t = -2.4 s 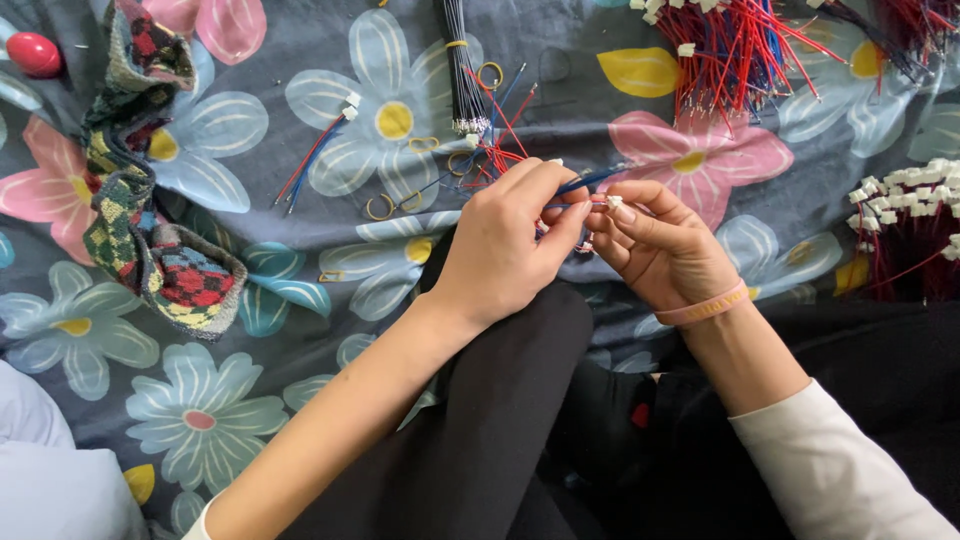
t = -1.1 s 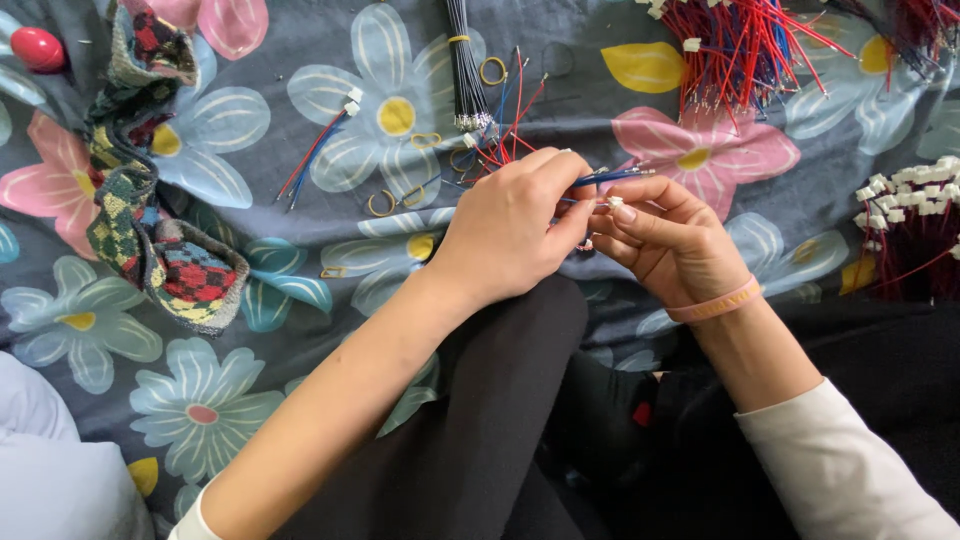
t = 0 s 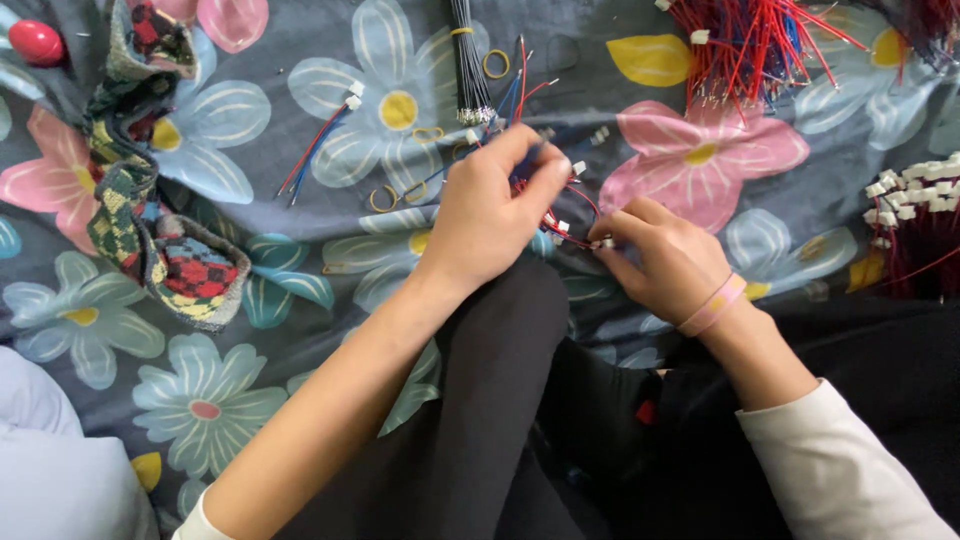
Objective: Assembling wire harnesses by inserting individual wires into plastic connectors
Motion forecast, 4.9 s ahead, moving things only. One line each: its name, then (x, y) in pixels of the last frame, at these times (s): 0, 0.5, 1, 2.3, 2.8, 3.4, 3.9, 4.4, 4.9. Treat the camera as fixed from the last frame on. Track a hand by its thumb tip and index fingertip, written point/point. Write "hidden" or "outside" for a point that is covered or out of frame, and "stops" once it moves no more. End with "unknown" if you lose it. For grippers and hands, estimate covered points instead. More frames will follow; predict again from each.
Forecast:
small bunch of blue wires: (525, 170) (576, 201) (579, 203) (501, 139) (537, 170) (565, 178) (586, 185) (592, 187) (542, 171)
small bunch of red and blue wires with white connectors: (606, 243) (665, 217) (675, 215) (725, 189) (742, 215) (691, 226) (702, 219) (701, 222) (724, 205)
left hand: (567, 165)/(561, 160) (598, 219)/(598, 220) (597, 219)/(592, 227) (517, 141)/(537, 174) (557, 178)/(551, 184) (584, 203)/(574, 208) (603, 205)/(588, 212) (606, 200)/(586, 209) (577, 159)/(594, 177)
right hand: (601, 256)/(592, 237) (630, 211)/(616, 201) (635, 217)/(628, 193) (741, 137)/(729, 159) (799, 101)/(761, 119) (626, 232)/(642, 223) (642, 213)/(624, 191) (634, 216)/(619, 193) (698, 154)/(684, 185)

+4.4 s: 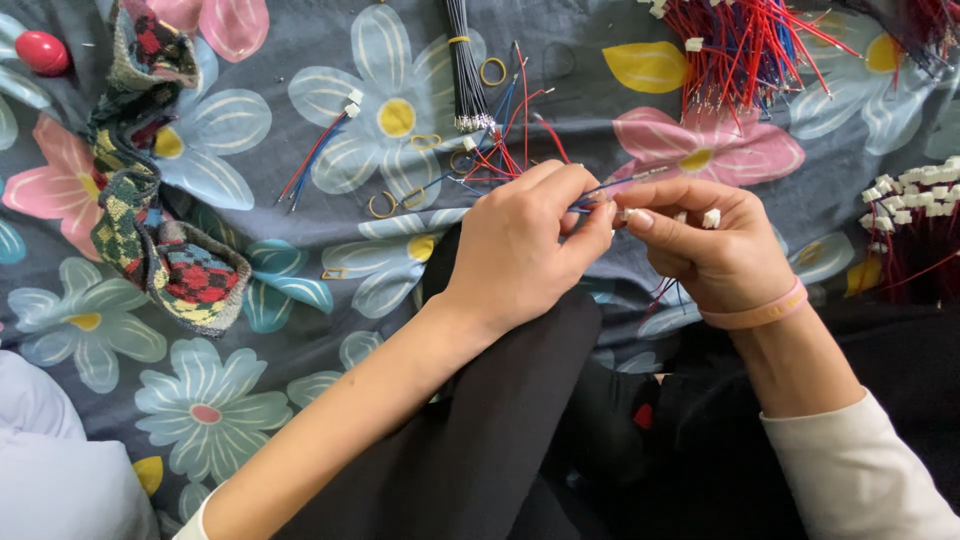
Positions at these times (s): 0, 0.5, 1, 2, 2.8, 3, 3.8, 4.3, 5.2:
small bunch of blue wires: (591, 192) (542, 176) (489, 164) (504, 169) (564, 188) (570, 187) (562, 194) (556, 179) (560, 182)
small bunch of red and blue wires with white connectors: (702, 226) (724, 210) (706, 141) (602, 186) (725, 182) (716, 184) (704, 194) stops
left hand: (606, 205)/(586, 214) (576, 164)/(593, 182) (527, 157)/(527, 175) (546, 174)/(548, 175) (591, 193)/(595, 195) (590, 193)/(590, 193) (589, 200)/(583, 209) (589, 201)/(588, 211) (616, 181)/(603, 204)
right hand: (634, 221)/(619, 198) (698, 159)/(684, 189) (654, 113)/(665, 125) (585, 196)/(589, 178) (639, 196)/(636, 163) (633, 200)/(625, 179) (620, 208)/(611, 180) (621, 204)/(611, 181) (634, 179)/(622, 168)

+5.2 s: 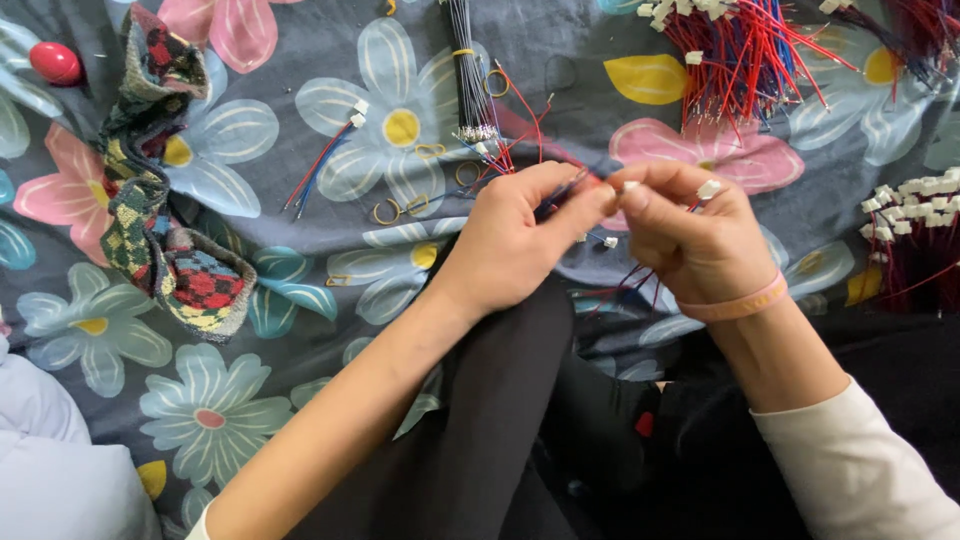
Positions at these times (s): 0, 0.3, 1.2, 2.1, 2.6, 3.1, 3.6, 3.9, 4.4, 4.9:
small bunch of red and blue wires with white connectors: (702, 202) (762, 188) (696, 189) (695, 195) (691, 199) (754, 173) (741, 162) (645, 197) (702, 185) (721, 183)
left hand: (611, 196)/(599, 219) (544, 205)/(547, 199) (579, 201)/(577, 197) (590, 190)/(582, 193) (592, 198)/(584, 201) (561, 174)/(574, 184) (569, 212)/(559, 212) (578, 208)/(583, 200) (602, 194)/(593, 210) (602, 194)/(593, 215)
right hand: (630, 193)/(618, 182) (781, 105)/(777, 170) (620, 184)/(621, 164) (642, 193)/(623, 169) (635, 196)/(612, 180) (734, 129)/(709, 153) (687, 154)/(679, 155) (629, 202)/(628, 192) (638, 196)/(636, 189) (653, 194)/(637, 177)

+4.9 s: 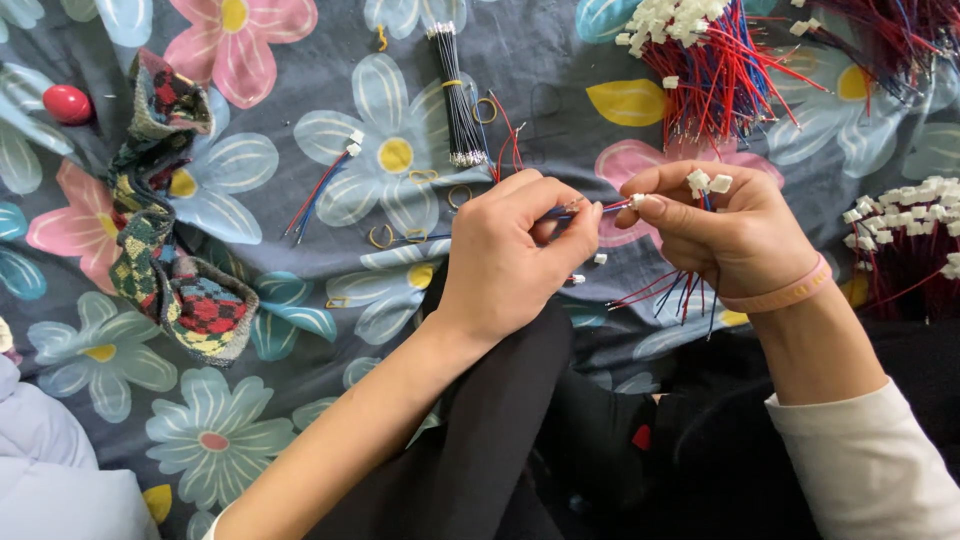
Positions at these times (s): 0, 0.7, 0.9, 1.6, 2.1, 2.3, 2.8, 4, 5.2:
small bunch of blue wires: (558, 214) (564, 213) (528, 197) (533, 224) (534, 217) (535, 214) (537, 205) (559, 212) hidden
small bunch of red and blue wires with white connectors: (706, 195) (685, 200) (720, 172) (794, 171) (678, 214) (667, 218) (674, 215) (673, 214) (746, 219)
left hand: (592, 209)/(584, 229) (589, 209)/(588, 224) (581, 198)/(581, 200) (570, 239)/(560, 243) (555, 205)/(580, 207) (573, 216)/(596, 199) (575, 210)/(567, 218) (579, 229)/(563, 242) (484, 222)/(465, 213)
right hand: (643, 206)/(627, 191) (621, 209)/(605, 203) (672, 170)/(644, 176) (754, 115)/(707, 159) (603, 214)/(599, 222) (594, 216)/(588, 214) (601, 209)/(602, 230) (613, 207)/(600, 237) (802, 102)/(728, 141)

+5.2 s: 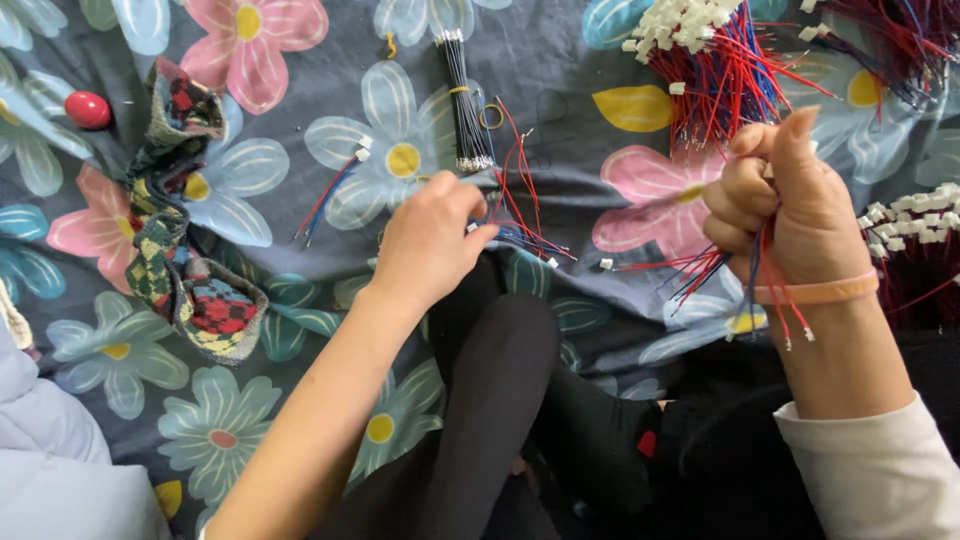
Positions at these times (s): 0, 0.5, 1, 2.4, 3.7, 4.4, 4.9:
small bunch of red and blue wires with white connectors: (758, 233) (621, 258) (653, 238) (666, 221) (695, 204) (758, 186) (687, 213)
red wire with white connector: (537, 243) (576, 177) (579, 170) (608, 231) (595, 208) hidden hidden
red wire with white connector: hidden hidden hidden hidden (543, 243) (570, 215) (589, 208)
left hand: (493, 230)/(474, 221) (559, 227)/(556, 234) (570, 198)/(584, 210) (587, 238)/(588, 250) (545, 178)/(568, 177) (552, 214)/(542, 209) (552, 186)/(559, 162)
right hand: (815, 117)/(740, 154) (555, 253)/(567, 237) (578, 235)/(590, 214) (606, 199)/(616, 229) (653, 161)/(645, 187) (694, 164)/(702, 178) (624, 200)/(625, 183)

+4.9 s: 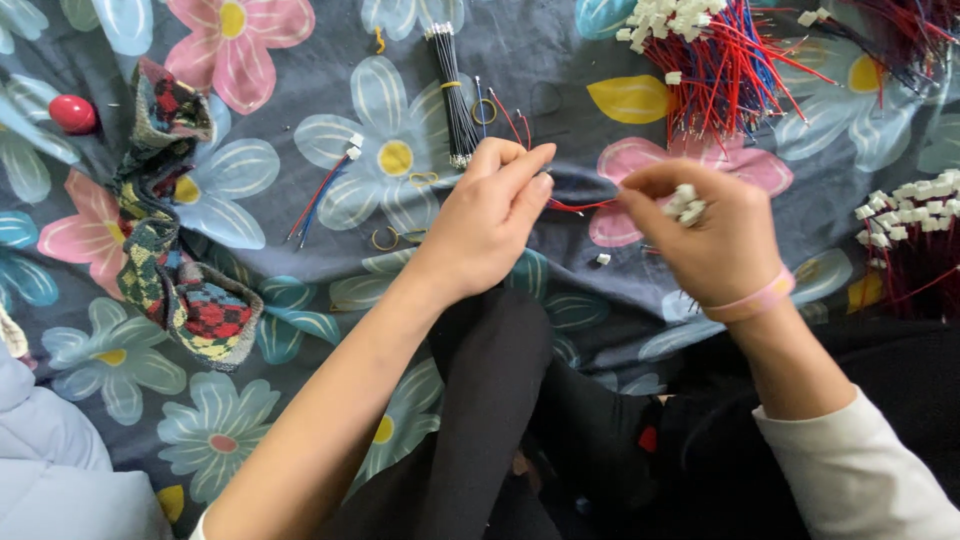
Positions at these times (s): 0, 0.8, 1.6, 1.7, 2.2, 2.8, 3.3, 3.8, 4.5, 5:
small bunch of red and blue wires with white connectors: (686, 207) (705, 210) (700, 213) (698, 215) (711, 198) (684, 211) (652, 199) (575, 237) (651, 198) (658, 207)
red wire with white connector: (585, 204) (610, 216) (608, 221) (609, 226) hidden hidden hidden hidden hidden hidden
red wire with white connector: hidden hidden hidden hidden (518, 216) (518, 216) (518, 216) (518, 216) (542, 202) (585, 233)
left hand: (545, 183)/(553, 157) (598, 223)/(613, 182) (596, 230)/(601, 189) (596, 230)/(598, 193) (635, 228)/(623, 213) (653, 269)/(660, 271) (633, 206)/(674, 167) (482, 226)/(481, 220) (537, 254)/(544, 247) (568, 229)/(564, 231)
right hand: (621, 195)/(622, 177) (643, 207)/(616, 200) (633, 212)/(609, 206) (629, 218)/(606, 212) (672, 159)/(656, 186) (626, 196)/(566, 194) (604, 219)/(640, 241) (565, 257)/(580, 238) (596, 211)/(593, 204) (601, 227)/(588, 220)

